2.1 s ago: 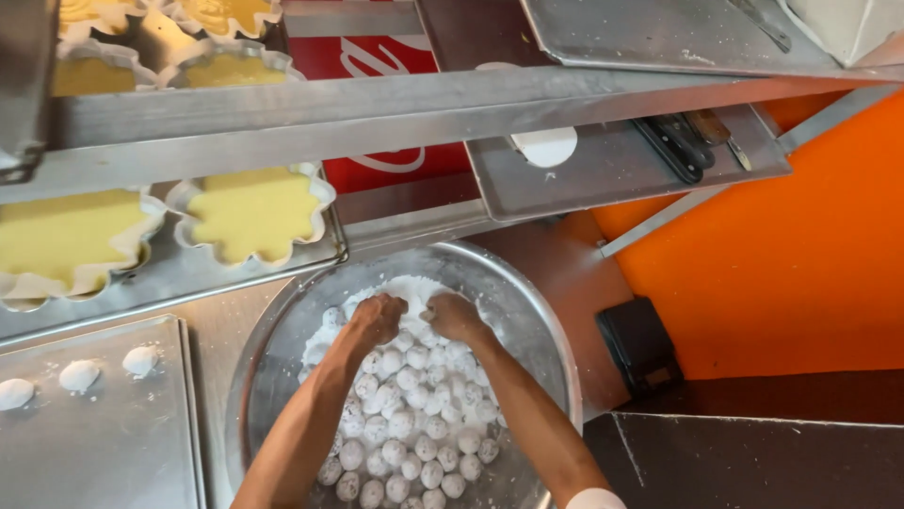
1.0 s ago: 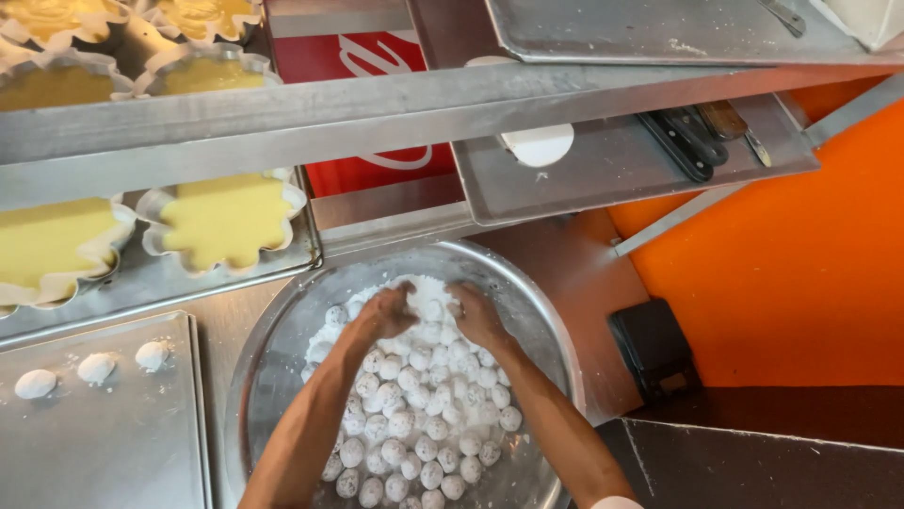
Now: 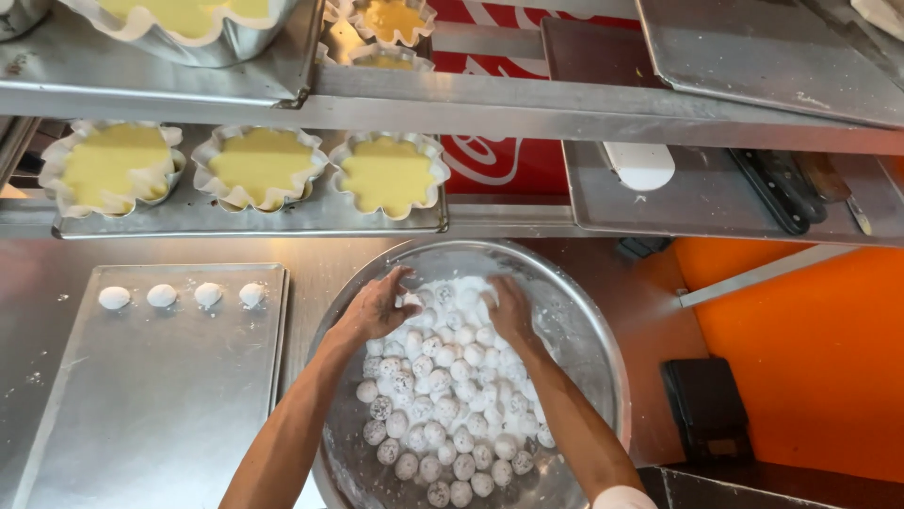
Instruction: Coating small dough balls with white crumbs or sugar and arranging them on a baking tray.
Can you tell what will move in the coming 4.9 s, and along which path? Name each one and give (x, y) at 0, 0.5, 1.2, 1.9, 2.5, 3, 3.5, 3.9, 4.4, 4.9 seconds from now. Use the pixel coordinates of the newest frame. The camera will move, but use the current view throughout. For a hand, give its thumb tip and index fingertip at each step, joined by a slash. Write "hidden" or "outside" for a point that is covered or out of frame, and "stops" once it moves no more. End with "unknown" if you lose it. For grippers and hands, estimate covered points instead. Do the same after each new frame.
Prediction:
white coated dough ball: (410, 301) (414, 305) (430, 304) (238, 326) (121, 335) (107, 329) stops
white coated dough ball: hidden hidden hidden (504, 312) (143, 326) (149, 324) (153, 329) stops
left hand: (417, 310)/(413, 274) (423, 314)/(420, 278) (440, 317)/(439, 277) (227, 326)/(223, 299) (105, 337)/(106, 320) (75, 348)/(84, 309) (82, 346)/(87, 313) (194, 330)/(199, 293) (464, 318)/(469, 294) (458, 284)/(453, 285)
right hand: (482, 293)/(486, 281) (525, 325)/(509, 319) (542, 332)/(531, 321) (499, 322)/(503, 304) (137, 336)/(132, 315) (146, 346)/(150, 307) (139, 342)/(155, 318) (253, 307)/(265, 280) (535, 333)/(538, 312) (465, 285)/(469, 286)

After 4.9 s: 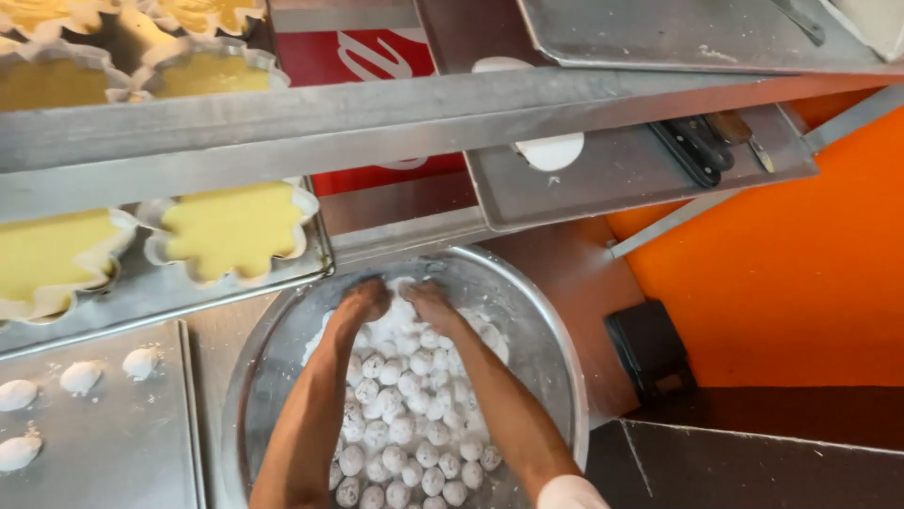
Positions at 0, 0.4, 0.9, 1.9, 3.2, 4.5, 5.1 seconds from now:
white coated dough ball: hidden hidden hidden hidden (130, 414) (149, 408) (149, 408)
left hand: (390, 292)/(385, 293) (401, 302)/(390, 308) (407, 294)/(394, 280) (373, 319)/(372, 304) (83, 439)/(89, 413) (334, 346)/(331, 318) (370, 312)/(365, 296)
right hand: (397, 291)/(403, 289) (423, 313)/(423, 314) (431, 311)/(440, 293) (398, 326)/(391, 308) (121, 436)/(112, 409) (413, 315)/(416, 295) (424, 306)/(429, 294)

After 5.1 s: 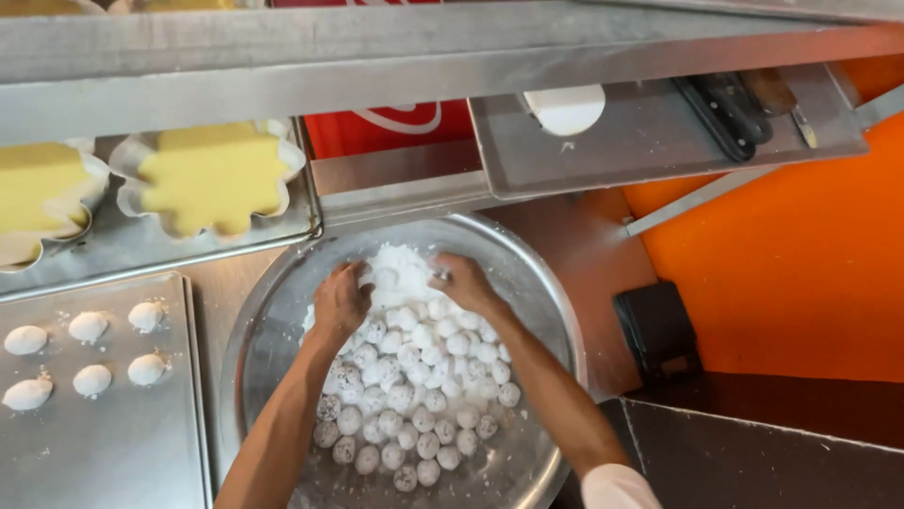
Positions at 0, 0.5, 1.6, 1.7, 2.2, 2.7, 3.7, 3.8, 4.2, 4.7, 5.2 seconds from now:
white coated dough ball: hidden hidden hidden hidden hidden hidden (182, 386) (70, 437) (40, 445) (45, 446) (23, 454)
left hand: (370, 285)/(366, 269) (392, 283)/(390, 278) (391, 305)/(395, 285) (390, 308)/(395, 287) (396, 306)/(399, 267) (400, 291)/(394, 271) outside outside outside outside outside
right hand: (426, 281)/(431, 269) (456, 269)/(459, 265) (491, 301)/(477, 296) (490, 301)/(477, 290) (454, 298)/(445, 283) (486, 305)/(475, 296) (146, 422)/(152, 380) (54, 470)/(39, 430) outside/(18, 441) (18, 473)/(18, 447) outside

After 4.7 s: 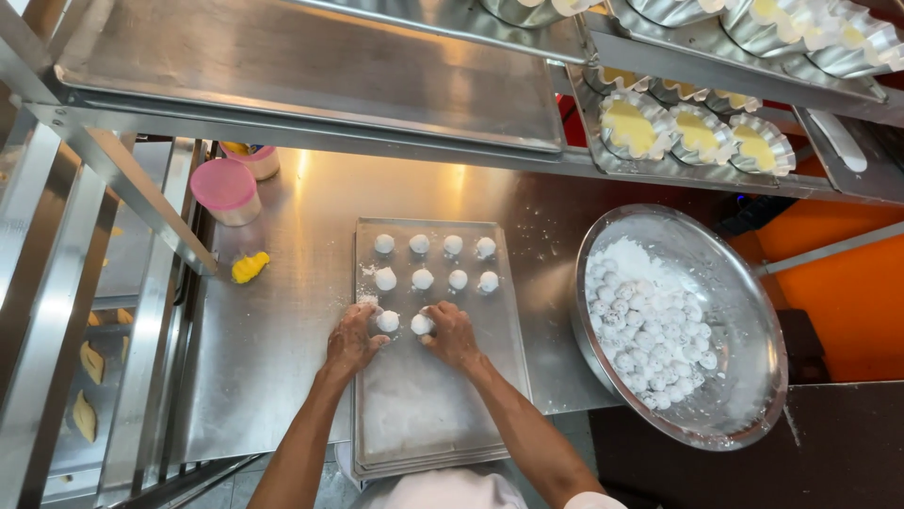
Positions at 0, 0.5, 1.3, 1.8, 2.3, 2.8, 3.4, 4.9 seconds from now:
left hand: (386, 339)/(376, 310) (389, 339)/(383, 311) (423, 322)/(416, 289) (453, 292)/(455, 270) (615, 254)/(601, 245) (627, 264)/(616, 251) (640, 267)/(635, 255) (633, 279)/(625, 254)
right hand: (419, 334)/(424, 315) (417, 336)/(417, 313) (457, 311)/(471, 294) (483, 292)/(495, 275) (657, 264)/(658, 256) (658, 281)/(655, 265) (658, 279)/(651, 266) (667, 282)/(663, 274)

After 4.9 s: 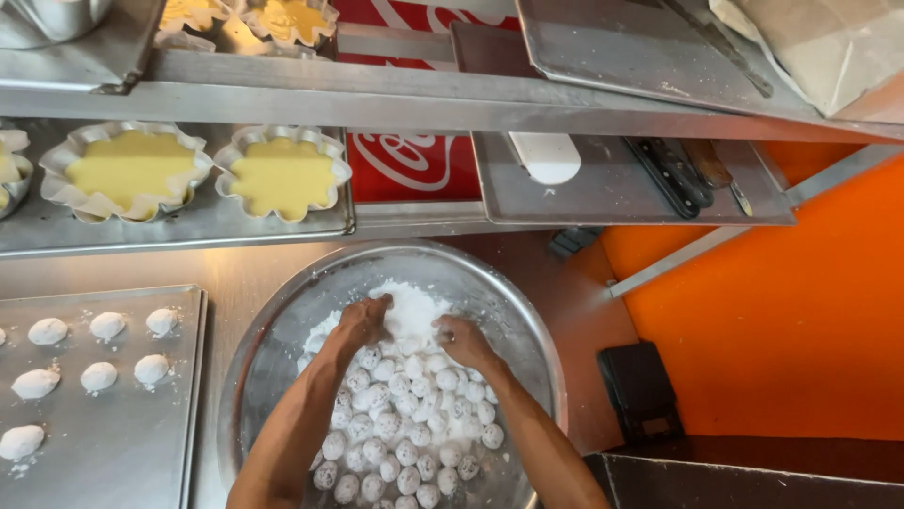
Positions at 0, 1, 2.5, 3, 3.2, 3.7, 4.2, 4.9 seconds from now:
white coated dough ball: hidden hidden hidden (352, 312) (363, 322) (63, 430) (71, 427) (62, 436)
white coated dough ball: hidden hidden hidden hidden hidden (304, 336) (134, 421) hidden
left hand: (391, 339)/(390, 304) (387, 321)/(381, 305) (429, 325)/(411, 315) (361, 321)/(340, 303) (374, 331)/(353, 310) (76, 448)/(26, 421) (55, 447)/(74, 414) outside/(7, 419)
right hand: (440, 338)/(435, 327) (406, 323)/(404, 309) (442, 332)/(433, 312) (414, 317)/(417, 298) (410, 319)/(415, 300) (299, 351)/(297, 323) (115, 436)/(132, 410) (47, 465)/(42, 423)

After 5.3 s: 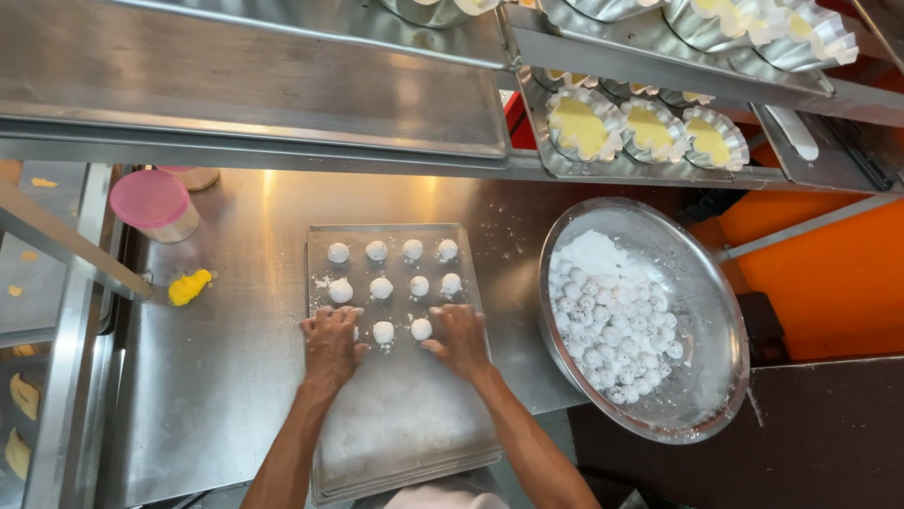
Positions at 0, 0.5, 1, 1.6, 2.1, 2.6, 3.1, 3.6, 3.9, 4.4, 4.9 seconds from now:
large steel mixing bowl: (644, 320) (644, 320) (644, 320) (637, 320) (634, 292) (603, 349) (627, 309) stops
left hand: (362, 344)/(360, 314) (424, 335)/(417, 295) (648, 327)/(632, 312) (579, 375)/(555, 345) (539, 344)/(518, 319) (539, 324)/(529, 304) (546, 333)/(525, 304) (626, 249)/(620, 247) (603, 249)/(595, 244) (635, 242)/(623, 227) (630, 236)/(617, 220)
right hand: (427, 345)/(433, 313) (485, 313)/(499, 288) (703, 328)/(708, 308) (692, 419)/(692, 413) (647, 432)/(662, 447) (650, 420)/(673, 424) (674, 404)/(683, 415) (692, 301)/(694, 290) (652, 271)/(652, 264) (646, 253)/(653, 247) (644, 262)/(649, 252)

